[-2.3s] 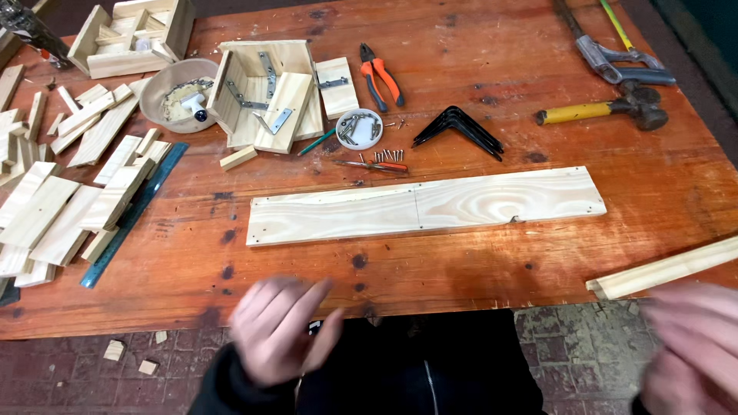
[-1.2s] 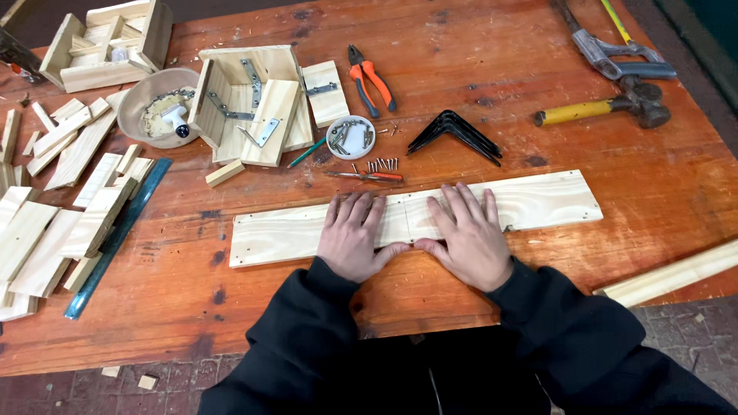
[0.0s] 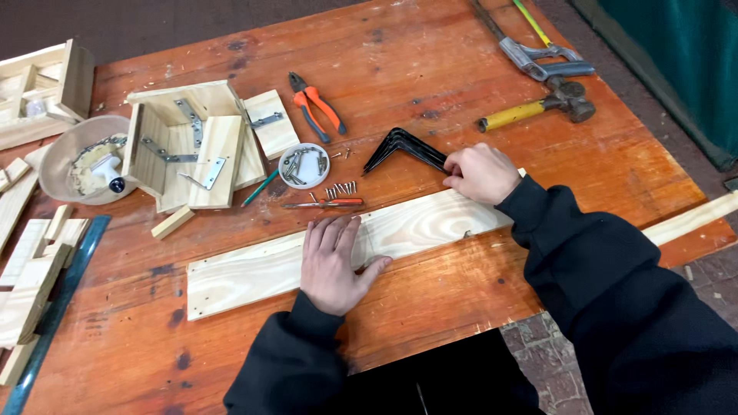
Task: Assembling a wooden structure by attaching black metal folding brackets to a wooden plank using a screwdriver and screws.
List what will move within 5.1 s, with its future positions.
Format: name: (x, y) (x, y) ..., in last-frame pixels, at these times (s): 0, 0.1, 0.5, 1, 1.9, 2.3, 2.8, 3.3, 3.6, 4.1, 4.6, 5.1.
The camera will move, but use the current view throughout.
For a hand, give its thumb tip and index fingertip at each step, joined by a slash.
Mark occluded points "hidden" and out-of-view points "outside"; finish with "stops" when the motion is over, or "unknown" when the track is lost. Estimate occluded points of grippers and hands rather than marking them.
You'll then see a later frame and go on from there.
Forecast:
long pale wooden plank: (368, 240) (368, 240) (368, 240) (368, 240) (399, 240) (453, 222) (482, 212) stops
black metal L bracket: (399, 137) (399, 136) (413, 154) (418, 213) (432, 168) (408, 190) (355, 210) (311, 228) stops
left hand: (388, 260)/(358, 220) (385, 263)/(353, 223) (375, 265)/(349, 227) (391, 266)/(364, 225) (351, 283)/(324, 237) (417, 266)/(381, 218) (312, 240)/(323, 222) (323, 288)/(300, 205) (328, 292)/(301, 206) (331, 285)/(302, 206) (324, 291)/(301, 214) (327, 294)/(299, 211)
right hand: (449, 181)/(447, 173) (451, 178)/(451, 174) (463, 132)/(460, 133) (441, 169)/(438, 168) (430, 190)/(434, 181) (421, 187)/(423, 184) (364, 199)/(362, 195) (319, 218)/(314, 213) (315, 217)/(314, 214) (320, 218)/(318, 218) stops

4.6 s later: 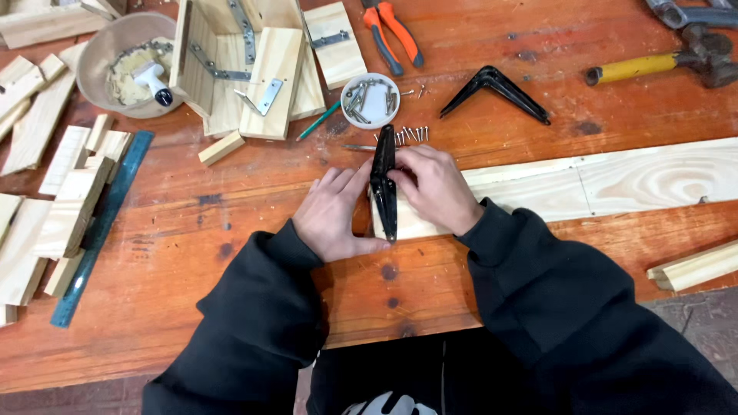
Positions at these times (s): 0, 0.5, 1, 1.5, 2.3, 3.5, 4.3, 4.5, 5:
small silver screw: hidden hidden hidden hidden hidden (401, 136) (382, 239) stops
left hand: (388, 249)/(371, 160) (392, 253)/(370, 156) (393, 250)/(370, 160) (392, 252)/(369, 162) (386, 225)/(353, 139) (371, 190)/(351, 160) (384, 208)/(368, 171) stops
right hand: (390, 173)/(390, 168) (391, 172)/(394, 170) (396, 168)/(389, 167) (396, 169)/(388, 166) (424, 158)/(415, 144) (409, 141)/(408, 139) (389, 239)/(382, 239) (392, 240)/(384, 241) (380, 241)/(388, 234)

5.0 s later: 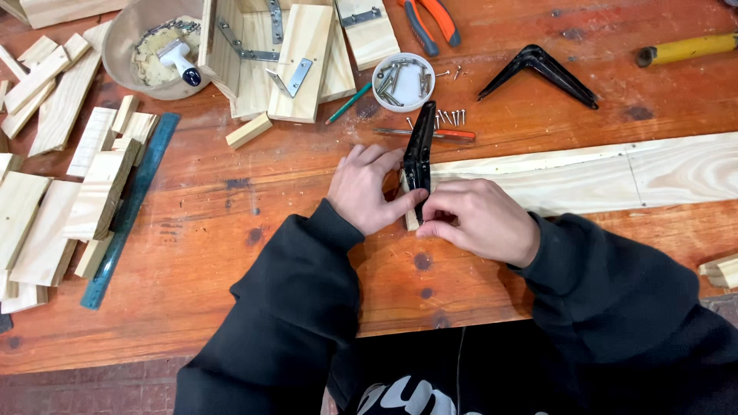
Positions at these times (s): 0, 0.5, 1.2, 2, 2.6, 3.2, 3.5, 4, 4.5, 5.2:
orange-handled screwdriver: (435, 134) (435, 134) (436, 134) (553, 98) (468, 198) (439, 205) (463, 210) (433, 224) (438, 215) hidden
left hand: (421, 192)/(403, 154) (420, 192)/(402, 153) (406, 188)/(398, 170) (427, 227)/(430, 217) (425, 227)/(427, 218) (424, 228)/(429, 222) (423, 227)/(427, 221) (421, 227)/(429, 223) (418, 229)/(428, 219) (419, 232)/(427, 212)
right hand: (419, 229)/(426, 222) (421, 227)/(421, 224) (461, 154)/(471, 135) (585, 91)/(596, 70) (471, 178)/(475, 165) (433, 206)/(430, 178) (447, 193)/(496, 185) (470, 204)/(458, 208) (463, 205)/(470, 222) (450, 212)/(455, 212)

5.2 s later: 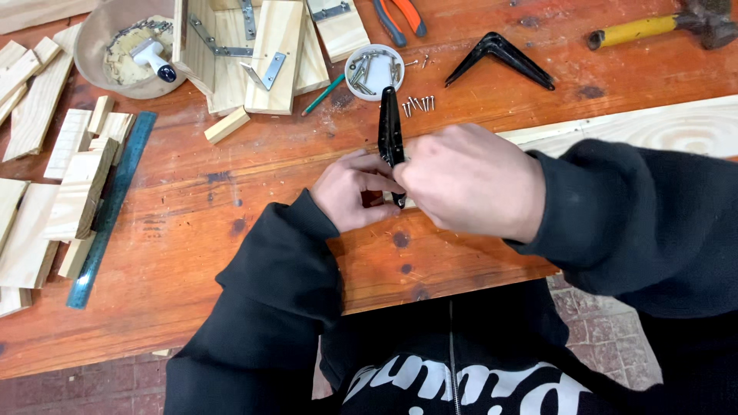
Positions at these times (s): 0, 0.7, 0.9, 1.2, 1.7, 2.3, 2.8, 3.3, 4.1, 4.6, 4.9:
orange-handled screwdriver: hidden hidden (437, 196) (495, 160) (493, 127) (493, 127) (493, 127) (493, 127) (480, 137) (473, 103) (435, 44)
small silver screw: hidden hidden hidden (437, 103) (437, 103) (441, 99) (400, 145) stops
left hand: (399, 210)/(405, 191) (401, 211)/(407, 192) (400, 206)/(403, 190) (382, 164)/(382, 153) (398, 163)/(377, 127) (401, 167)/(380, 147) (403, 169)/(381, 148) (403, 171)/(381, 149) (405, 157)/(394, 141) (400, 154)/(388, 146) (400, 151)/(389, 143)
right hand: (425, 185)/(429, 185) (435, 186)/(442, 188) (445, 185)/(450, 182) (490, 161)/(485, 145) (471, 144)/(470, 128) (438, 107)/(441, 101) (409, 147)/(402, 144) (409, 144)/(407, 149) (460, 151)/(452, 147) (483, 126)/(473, 106) (439, 79)/(433, 51)

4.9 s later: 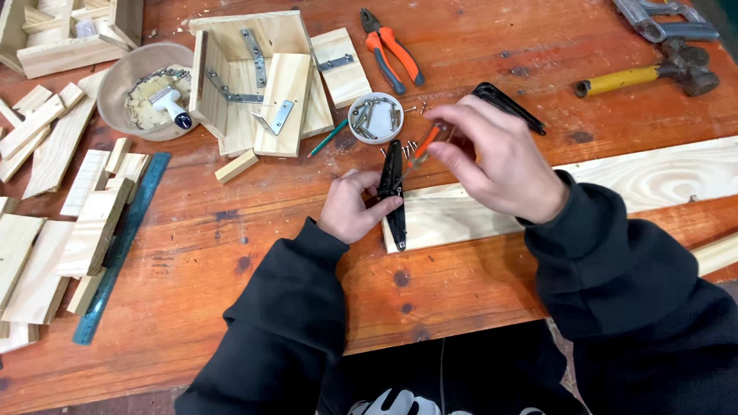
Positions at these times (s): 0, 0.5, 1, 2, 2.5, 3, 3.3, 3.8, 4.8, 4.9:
orange-handled screwdriver: (421, 150) (407, 148) (387, 149) (394, 170) (400, 159) (398, 166) (399, 182) (454, 164) (473, 208) (473, 208)
small silver screw: hidden hidden hidden hidden hidden hidden hidden (432, 155) (422, 143) (427, 143)
left hand: (398, 195)/(389, 187) (400, 199)/(388, 187) (402, 205)/(388, 175) (387, 202)/(382, 187) (387, 202)/(370, 202) (387, 201)/(375, 200) (386, 202)/(380, 190) (387, 202)/(380, 188) (400, 225)/(378, 197) (400, 232)/(378, 194)
right hand: (433, 141)/(427, 116) (424, 137)/(415, 117) (384, 153)/(382, 135) (421, 170)/(404, 136) (399, 159)/(420, 138) (420, 155)/(416, 153) (396, 162)/(410, 155) (455, 160)/(459, 153) (426, 151)/(430, 145) (429, 151)/(435, 147)

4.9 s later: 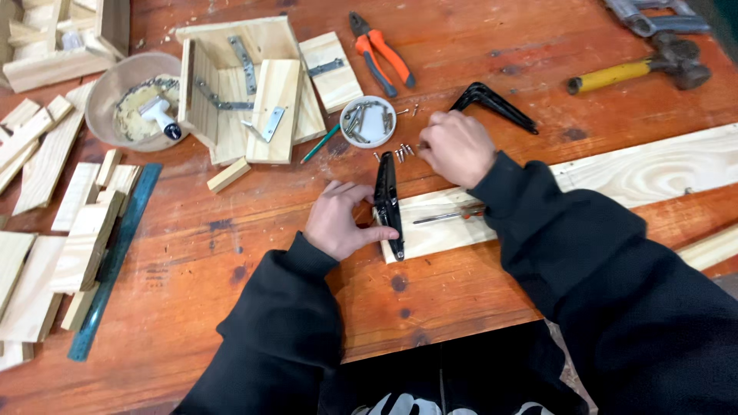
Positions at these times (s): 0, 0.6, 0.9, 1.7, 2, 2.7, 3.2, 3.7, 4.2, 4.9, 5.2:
orange-handled screwdriver: (462, 213) (462, 213) (462, 213) (462, 213) (455, 222) (411, 202) (367, 202) (361, 204) (356, 201) stops
small silver screw: (421, 146) (380, 211) stops
left hand: (396, 238)/(372, 200) (394, 240)/(376, 197) (395, 241)/(376, 197) (384, 227)/(370, 200) (382, 220)/(377, 208) (382, 209)/(379, 207) (382, 210)/(378, 210) (383, 210)/(381, 209) (383, 211)/(381, 208) (381, 209)/(379, 207) (377, 216)/(373, 199)
right hand: (423, 154)/(429, 150) (393, 210)/(388, 214) (387, 211)/(384, 216) (379, 214)/(392, 214) (461, 225)/(465, 212) (426, 187)/(428, 166) (395, 183)/(384, 155) (386, 187)/(373, 161) (389, 184)/(360, 162) (365, 182)/(375, 164) (384, 192)/(388, 172)

